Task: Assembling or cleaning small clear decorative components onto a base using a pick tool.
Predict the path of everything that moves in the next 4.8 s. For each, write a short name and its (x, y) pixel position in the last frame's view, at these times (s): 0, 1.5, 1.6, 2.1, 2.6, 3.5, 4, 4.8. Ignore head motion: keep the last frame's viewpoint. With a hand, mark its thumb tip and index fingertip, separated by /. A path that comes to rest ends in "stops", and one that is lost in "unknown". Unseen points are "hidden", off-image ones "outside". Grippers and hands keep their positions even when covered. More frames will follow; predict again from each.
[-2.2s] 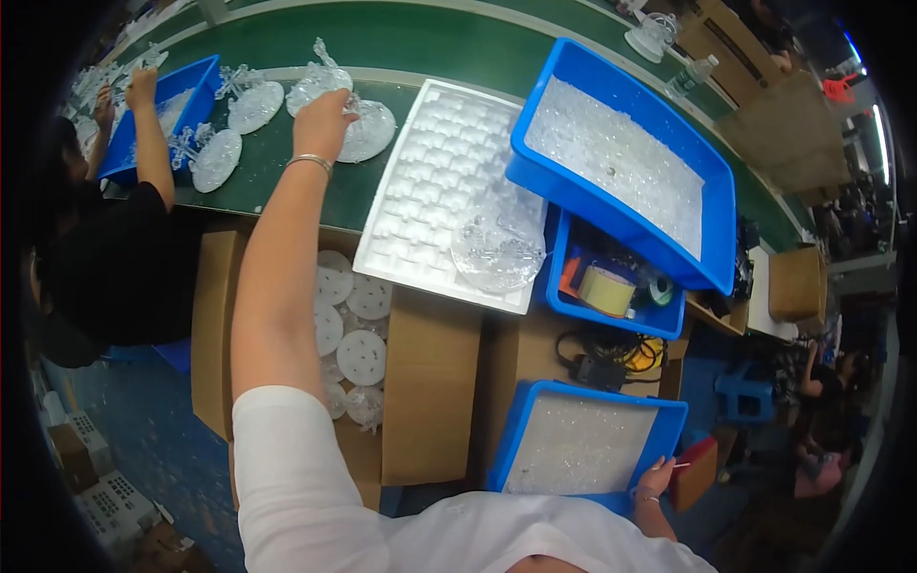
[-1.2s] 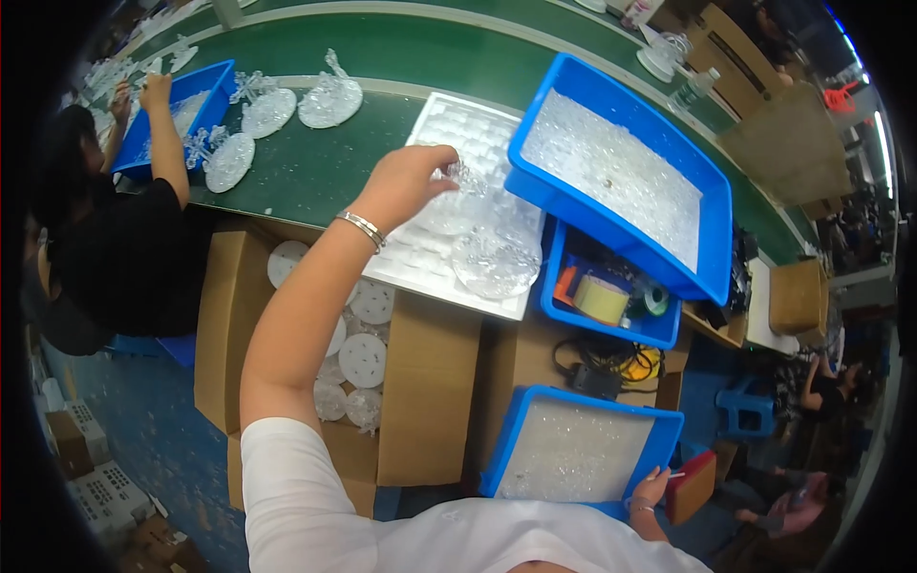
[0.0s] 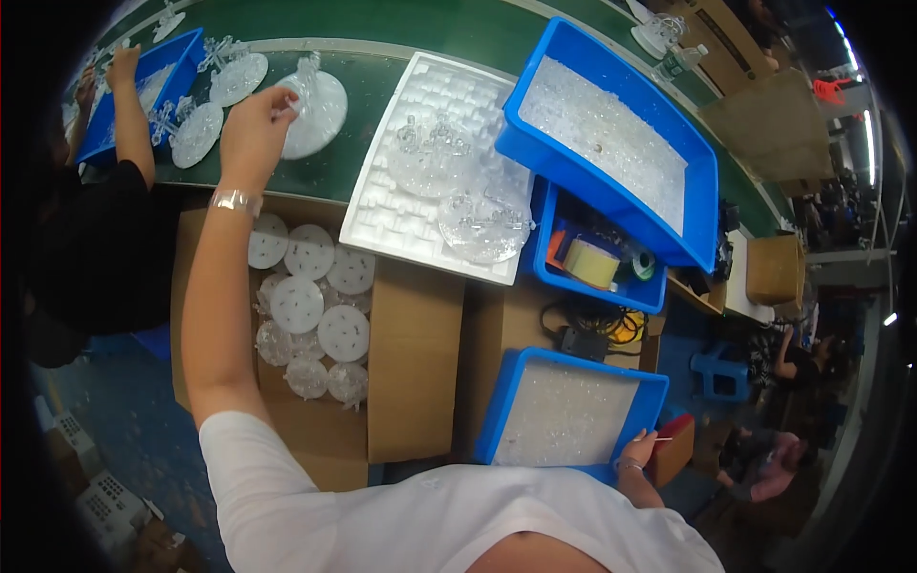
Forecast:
clear ornament on round white base: (309, 109) (399, 224) (399, 224) (399, 224) (399, 224) hidden hidden hidden
clear cross ornament on round white base: (189, 130) (201, 136) (212, 134) (242, 168) (362, 276) (605, 554) (607, 518) (589, 442)
thin cream pick stick: (662, 440) (664, 440) (664, 439) (663, 430) (645, 427) (666, 523) (663, 482) (626, 418)
left hand: (291, 115)/(292, 99) (230, 138)/(218, 117) (233, 146)/(229, 131) (251, 187)/(253, 169) (373, 331)/(371, 304) (576, 553)/(582, 549) (593, 521)/(600, 517) (590, 419)/(589, 410)
right hand: (645, 430)/(648, 432) (649, 429)/(651, 433) (649, 428)/(651, 433) (645, 426)/(650, 426) (635, 423)/(641, 419) (645, 527)/(650, 521) (639, 488)/(645, 482) (603, 425)/(606, 421)

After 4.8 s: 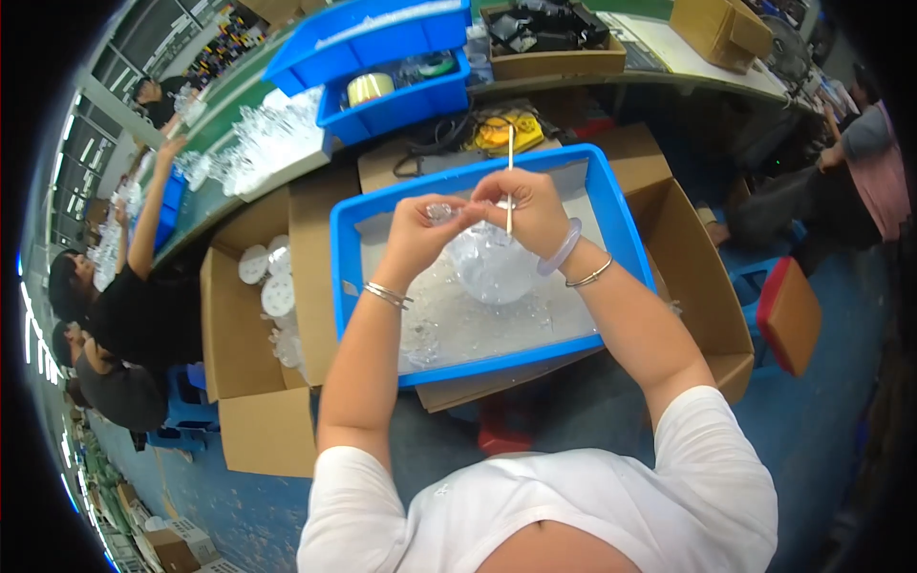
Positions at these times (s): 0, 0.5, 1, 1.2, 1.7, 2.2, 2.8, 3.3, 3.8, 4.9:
clear cross ornament on round white base: (487, 246) (458, 239) (471, 240) (464, 226) (445, 250) (441, 255) (448, 269) (448, 270) (458, 284) (452, 276)
thin cream pick stick: (510, 183) (556, 165) (539, 187) (534, 188) (535, 187) (539, 180) (535, 190) stops
left hand: (470, 217)/(468, 210) (428, 195)/(431, 196) (431, 198)/(438, 195) (426, 184)/(432, 191) (435, 206)/(431, 228) (438, 223)/(428, 239) (456, 239)/(435, 253) (456, 241)/(439, 253) (464, 253)/(447, 265) (457, 248)/(441, 261)
right hand: (477, 206)/(478, 200) (540, 148)/(528, 150) (505, 181)/(492, 193) (503, 177)/(490, 184) (518, 175)/(511, 173) (534, 151)/(524, 180) (520, 163)/(518, 193) (514, 168)/(516, 197) (521, 164)/(526, 199) (522, 161)/(524, 197)

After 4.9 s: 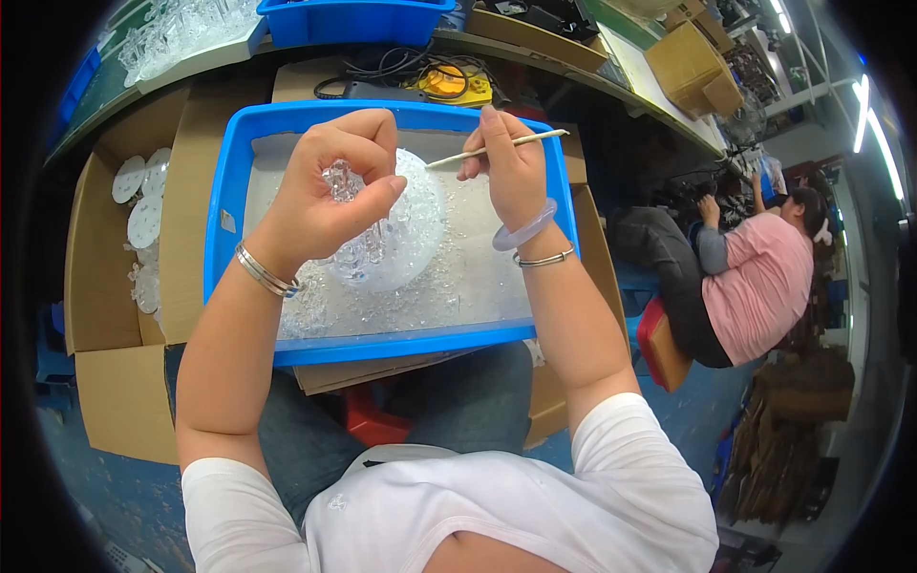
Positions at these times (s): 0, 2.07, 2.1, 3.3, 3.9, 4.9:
clear cross ornament on round white base: (380, 223) (402, 256) (399, 253) (390, 249) (413, 224) (413, 246)
thin cream pick stick: (496, 148) (483, 149) (482, 146) (488, 139) (499, 121) (488, 134)
left hand: (398, 186)/(370, 200) (397, 255)/(363, 248) (396, 253)/(361, 246) (401, 249)/(370, 253) (395, 227)/(358, 218) (379, 285)/(346, 266)
right hand: (491, 111)/(476, 151) (475, 110)/(463, 151) (472, 110)/(460, 150) (490, 105)/(476, 142) (495, 100)/(471, 112) (475, 110)/(458, 151)

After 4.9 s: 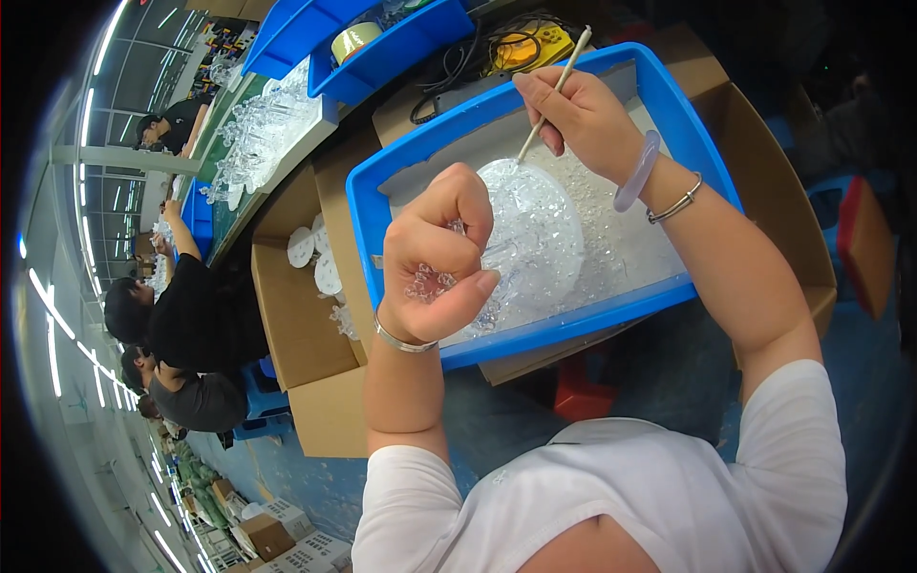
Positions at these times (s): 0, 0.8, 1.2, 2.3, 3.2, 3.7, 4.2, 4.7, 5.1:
clear cross ornament on round white base: (510, 246) (513, 251) (518, 253) (517, 249) (442, 203) (436, 204) (426, 205) (427, 210) (432, 217)
thin cream pick stick: (553, 95) (568, 83) (557, 101) (557, 95) (564, 103) (565, 108) (559, 126) (547, 153) (547, 156)
left hand: (485, 293)/(454, 284) (482, 315)/(454, 298) (488, 316)/(458, 298) (486, 317)/(459, 304) (392, 177)/(407, 190) (393, 174)/(408, 188) (378, 174)/(394, 191) (361, 173)/(383, 194) (368, 166)/(386, 179)
right hand: (522, 81)/(537, 125) (540, 65)/(551, 110) (531, 79)/(548, 119) (529, 78)/(545, 118) (543, 69)/(540, 117) (539, 79)/(538, 123) (526, 105)/(535, 147) (512, 133)/(528, 172) (511, 140)/(530, 181)

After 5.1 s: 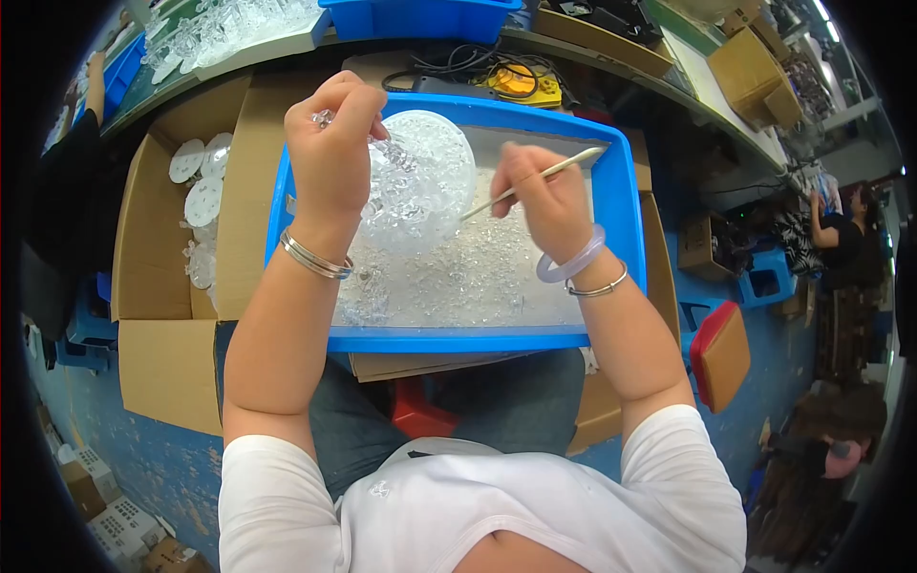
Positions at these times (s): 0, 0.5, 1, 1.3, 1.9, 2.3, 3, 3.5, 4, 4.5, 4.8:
clear cross ornament on round white base: (407, 180) (405, 184) (409, 189) (407, 187) (412, 186) (410, 197) (414, 198) (421, 151) (435, 162) (469, 169) (479, 182)
thin cream pick stick: (530, 182) (518, 191) (563, 171) (557, 177) (546, 177) (561, 168) (569, 156) (542, 172) (561, 191) (592, 162) (594, 162)
left hand: (377, 94)/(385, 118) (377, 94)/(379, 120) (378, 94)/(379, 122) (382, 97)/(383, 125) (385, 98)/(387, 125) (396, 103)/(392, 136) (406, 111)/(395, 146) (374, 102)/(375, 138) (392, 76)/(395, 110) (458, 134)/(458, 80) (474, 151)/(482, 84)
right hand: (510, 152)/(499, 194) (499, 161)/(495, 204) (553, 136)/(532, 181) (554, 137)/(528, 183) (537, 138)/(519, 184) (568, 128)/(539, 169) (568, 124)/(539, 156) (509, 140)/(474, 154) (521, 151)/(494, 156) (543, 132)/(520, 134) (541, 137)/(515, 137)

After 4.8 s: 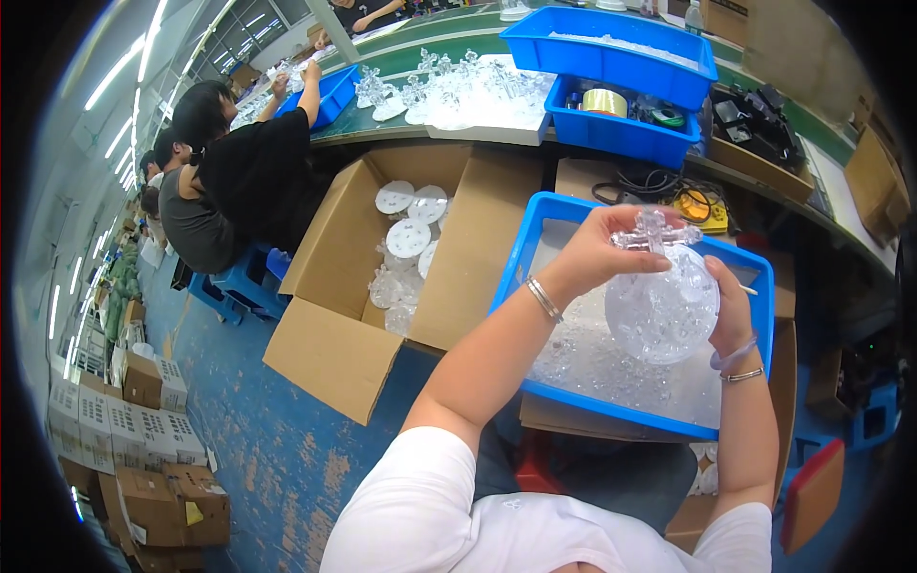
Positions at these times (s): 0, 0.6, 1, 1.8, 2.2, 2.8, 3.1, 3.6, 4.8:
clear cross ornament on round white base: (661, 291) (658, 304) (657, 304) (647, 308) (643, 301) stops
thin cream pick stick: (742, 286) (730, 279) (731, 275) (748, 261) (735, 267) stops
left hand: (664, 268)/(674, 217) (629, 215)/(676, 215) (648, 232)/(662, 260) (637, 256)/(644, 259) (630, 237)/(621, 247) (623, 230)/(627, 243) (627, 229)/(636, 241) (621, 224)/(640, 225) (623, 233)/(640, 235)
right hand: (708, 261)/(689, 258) (689, 264)/(667, 263) (702, 252)/(681, 260) (742, 242)/(726, 263) (724, 249)/(712, 275) (737, 246)/(718, 270) stops

